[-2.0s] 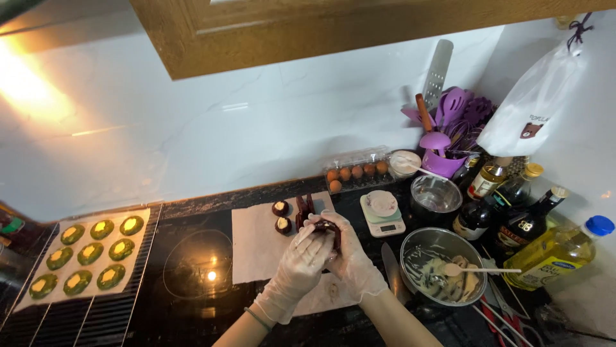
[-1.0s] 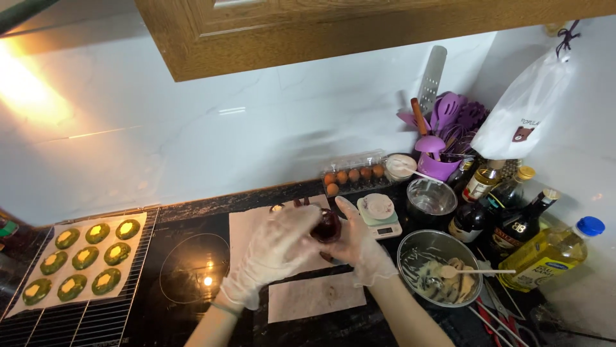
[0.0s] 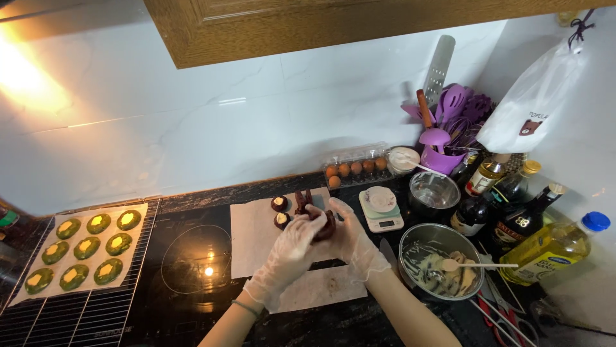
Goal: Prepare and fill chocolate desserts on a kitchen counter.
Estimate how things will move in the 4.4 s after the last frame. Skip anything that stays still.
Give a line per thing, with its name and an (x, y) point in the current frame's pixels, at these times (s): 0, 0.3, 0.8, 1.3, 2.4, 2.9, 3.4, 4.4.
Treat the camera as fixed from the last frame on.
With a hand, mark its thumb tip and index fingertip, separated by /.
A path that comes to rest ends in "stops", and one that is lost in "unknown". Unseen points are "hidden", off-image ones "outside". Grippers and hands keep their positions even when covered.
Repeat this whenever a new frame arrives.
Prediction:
dark chocolate dough cup: (324, 226) (324, 225) (326, 233) (325, 262) (328, 254) stops
long white plastic spoon: (475, 265) (475, 265) (475, 265) (475, 265) (475, 265) (475, 265) (475, 265) (399, 237)
small metal spoon: hidden hidden hidden hidden hidden hidden (472, 246) (446, 234)
left hand: (327, 244)/(322, 218) (330, 237)/(325, 221) (338, 257)/(332, 222) (334, 259)/(329, 253) (393, 256)/(391, 251) (406, 264)/(401, 257) (420, 237)/(421, 225) (414, 225)/(413, 222)
right hand: (330, 198)/(305, 211) (328, 207)/(315, 209) (324, 214)/(311, 212) (380, 239)/(367, 235) (444, 241)/(442, 236) (428, 254)/(425, 255) (492, 245)/(479, 247) (447, 245)/(446, 246)

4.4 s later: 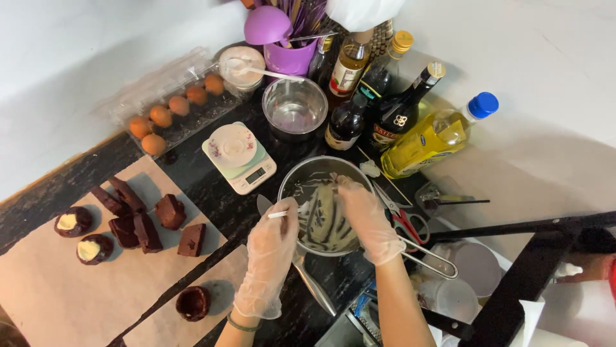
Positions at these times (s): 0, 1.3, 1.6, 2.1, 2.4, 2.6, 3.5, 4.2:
long white plastic spoon: (283, 213) (140, 333) outside outside outside (192, 343) outside outside
small metal spoon: (336, 180) (246, 256) (214, 278) (208, 279) (203, 283) stops
left hand: (296, 213)/(294, 204) outside/(125, 346) outside outside outside/(166, 345) outside/(169, 345) outside/(156, 346) outside
right hand: (341, 196)/(340, 194) (264, 243)/(253, 248) (219, 267)/(212, 272) (211, 274)/(207, 276) (205, 278)/(202, 280) (202, 283)/(201, 280) (212, 281)/(209, 279) (206, 282)/(207, 280)

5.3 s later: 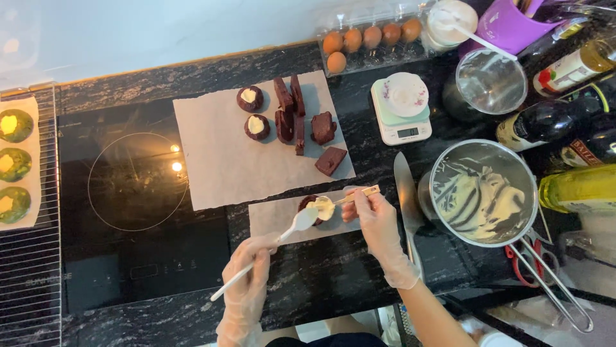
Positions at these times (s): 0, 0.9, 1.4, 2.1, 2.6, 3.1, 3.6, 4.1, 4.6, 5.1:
long white plastic spoon: (267, 252) (292, 250) (307, 253) (282, 247) (282, 244) (263, 254) (284, 254) (283, 242) (278, 247) (266, 244)
small metal spoon: (345, 200) (334, 205) (335, 208) (345, 205) (352, 200) (335, 211) (334, 213) (343, 209) (476, 175) (478, 196)
left hand: (269, 250)/(278, 245) (293, 248)/(295, 240) (307, 264)/(312, 248) (288, 247)/(290, 237) (282, 243)/(282, 236) (262, 252)/(266, 245) (285, 255)/(287, 241) (284, 242)/(285, 235) (278, 253)/(278, 241) (261, 254)/(262, 245)
right hand: (358, 193)/(347, 195) (346, 201)/(340, 203) (343, 201)/(339, 202) (351, 199)/(347, 198) (366, 192)/(358, 195) (352, 212)/(344, 212) (351, 213)/(344, 213) (362, 207)/(354, 206) (499, 175)/(487, 172) (469, 202)/(471, 201)

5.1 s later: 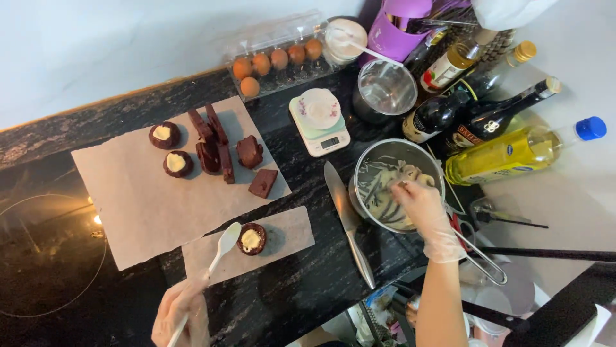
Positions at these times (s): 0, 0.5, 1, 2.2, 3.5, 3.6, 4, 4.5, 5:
dark chocolate dough cup: (252, 239) (252, 239) (252, 239) (252, 239) (282, 204) (311, 152) (336, 108) stops
long white plastic spoon: (207, 278) (219, 279) (234, 284) (300, 237) (370, 186) stops
small metal spoon: (398, 184) (384, 187) (289, 218) (400, 190) (416, 180) stops
left hand: (201, 289)/(200, 280) (204, 291)/(209, 287) (228, 287)/(229, 276) (302, 239)/(302, 231) (212, 259)/(209, 249) (212, 260)/(208, 249) (207, 261)/(204, 250) stops
right hand: (394, 191)/(396, 189) (402, 175)/(392, 179) (294, 205)/(288, 215) (402, 192)/(402, 186) (265, 211)/(286, 175) (290, 156)/(324, 128) (295, 120)/(334, 91) (265, 153)/(296, 116) (301, 126)/(345, 99)

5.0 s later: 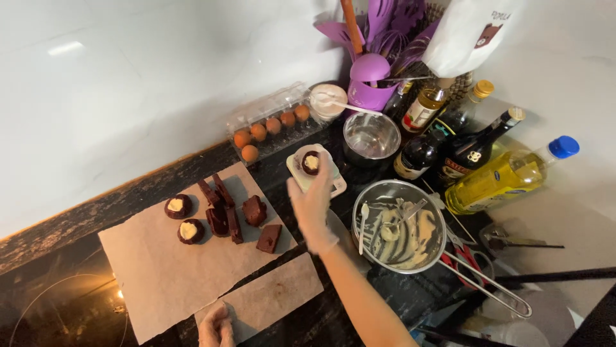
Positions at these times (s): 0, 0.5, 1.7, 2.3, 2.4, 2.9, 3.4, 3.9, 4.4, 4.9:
dark chocolate dough cup: (312, 163) (311, 157) (255, 292) stops
left hand: (224, 320)/(219, 309) (222, 316)/(217, 306) (255, 311)/(243, 282) (245, 310)/(252, 278) (245, 310)/(252, 280) (257, 309)/(243, 285) (260, 305)/(239, 287) (246, 303)/(245, 275) (253, 313)/(240, 280) (254, 306)/(244, 280)
right hand: (287, 181)/(319, 153) (298, 158)/(316, 140) (270, 295)/(259, 280) (271, 299)/(258, 279) (271, 298)/(259, 280) (272, 288)/(265, 281) (269, 287)/(261, 275) (275, 297)/(269, 281) (267, 278)/(259, 269) (271, 282)/(260, 278)

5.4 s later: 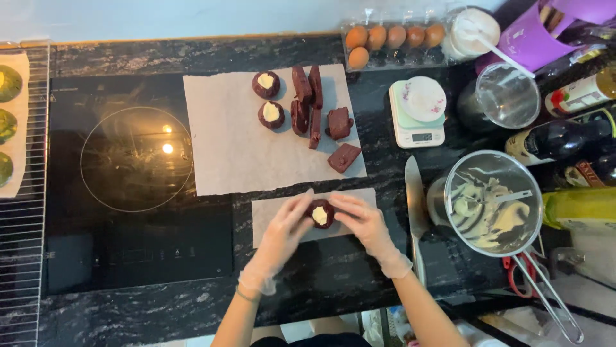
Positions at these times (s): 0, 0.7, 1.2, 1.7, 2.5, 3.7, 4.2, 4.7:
dark chocolate dough cup: (321, 214) (323, 212) (324, 218) (325, 218) (325, 216) outside outside outside
left hand: (314, 223)/(312, 195) (327, 229)/(312, 199) (315, 230)/(311, 204) (313, 226)/(320, 202) (336, 229)/(331, 194) outside/(365, 343) outside outside/(379, 333)
right hand: (335, 218)/(331, 201) (333, 226)/(333, 202) (337, 226)/(336, 205) (338, 221)/(328, 208) (363, 200)/(344, 190) (394, 300)/(322, 293) (417, 252)/(331, 242) (436, 318)/(341, 253)

